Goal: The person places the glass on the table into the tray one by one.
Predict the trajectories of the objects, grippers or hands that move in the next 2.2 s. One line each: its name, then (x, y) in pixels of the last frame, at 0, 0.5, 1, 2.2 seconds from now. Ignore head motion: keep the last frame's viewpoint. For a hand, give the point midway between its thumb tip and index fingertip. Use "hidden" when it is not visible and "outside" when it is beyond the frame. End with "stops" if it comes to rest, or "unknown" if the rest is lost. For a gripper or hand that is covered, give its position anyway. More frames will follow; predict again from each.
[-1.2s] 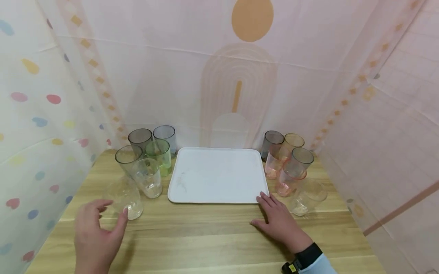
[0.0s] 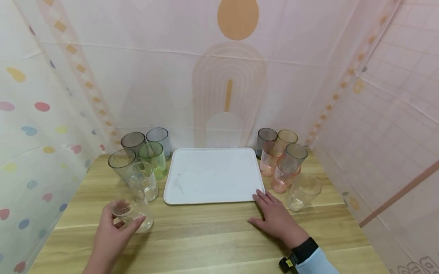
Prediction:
clear glass: (134, 213) (167, 199) (182, 172) (181, 144)
left hand: (127, 207) (158, 196) (173, 170) (171, 139)

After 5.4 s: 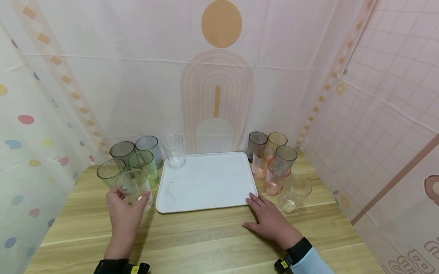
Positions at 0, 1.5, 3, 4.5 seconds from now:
clear glass: (138, 190) (169, 167) stops
left hand: (127, 188) (161, 165) (155, 171) (105, 175)

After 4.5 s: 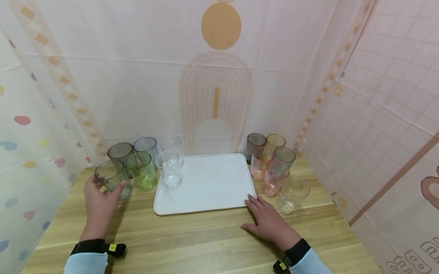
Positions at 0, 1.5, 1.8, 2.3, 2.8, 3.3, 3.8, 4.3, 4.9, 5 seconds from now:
clear blue glass: (114, 180) (154, 185) (159, 183) (164, 191) stops
left hand: (103, 177) (142, 183) (148, 182) (152, 187) (152, 187) (154, 197) (153, 201) unknown

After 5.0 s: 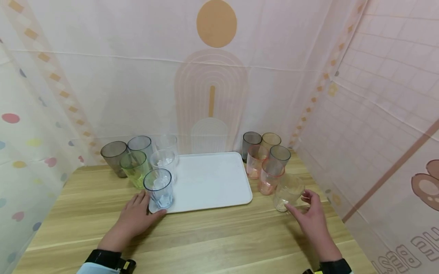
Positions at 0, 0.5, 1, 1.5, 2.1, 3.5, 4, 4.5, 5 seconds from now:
clear glass: (288, 193) (288, 193) (282, 197) (249, 192) (208, 172) (188, 150) stops
right hand: (284, 196) (282, 185) (274, 189) (241, 183) (200, 163) (181, 140) (179, 142) (182, 142) (216, 164)

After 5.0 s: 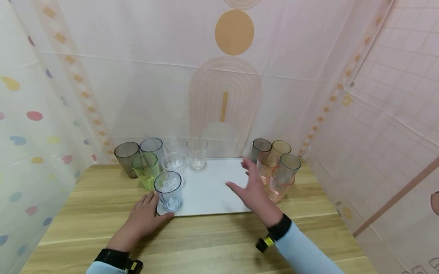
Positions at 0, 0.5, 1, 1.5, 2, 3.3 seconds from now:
pink glass: (280, 186) (280, 186) (280, 186) (280, 188) (265, 187) (199, 170)
right hand: (225, 169) (282, 186) (273, 180) (271, 182) (255, 180) (189, 165)

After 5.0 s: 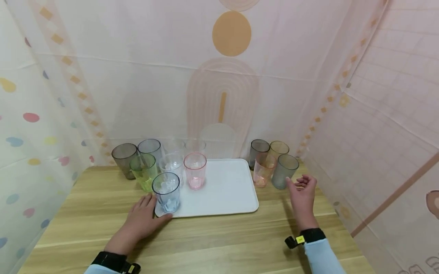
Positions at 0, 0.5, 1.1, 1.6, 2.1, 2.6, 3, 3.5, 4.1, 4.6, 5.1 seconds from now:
frosted gray-blue glass: (285, 172) (285, 172) (287, 177) (272, 190) (217, 193) (195, 188) (194, 192) stops
right hand: (282, 175) (278, 164) (278, 169) (261, 183) (208, 186) (184, 182) (184, 185) (184, 186) (223, 178) (259, 168) (256, 165)

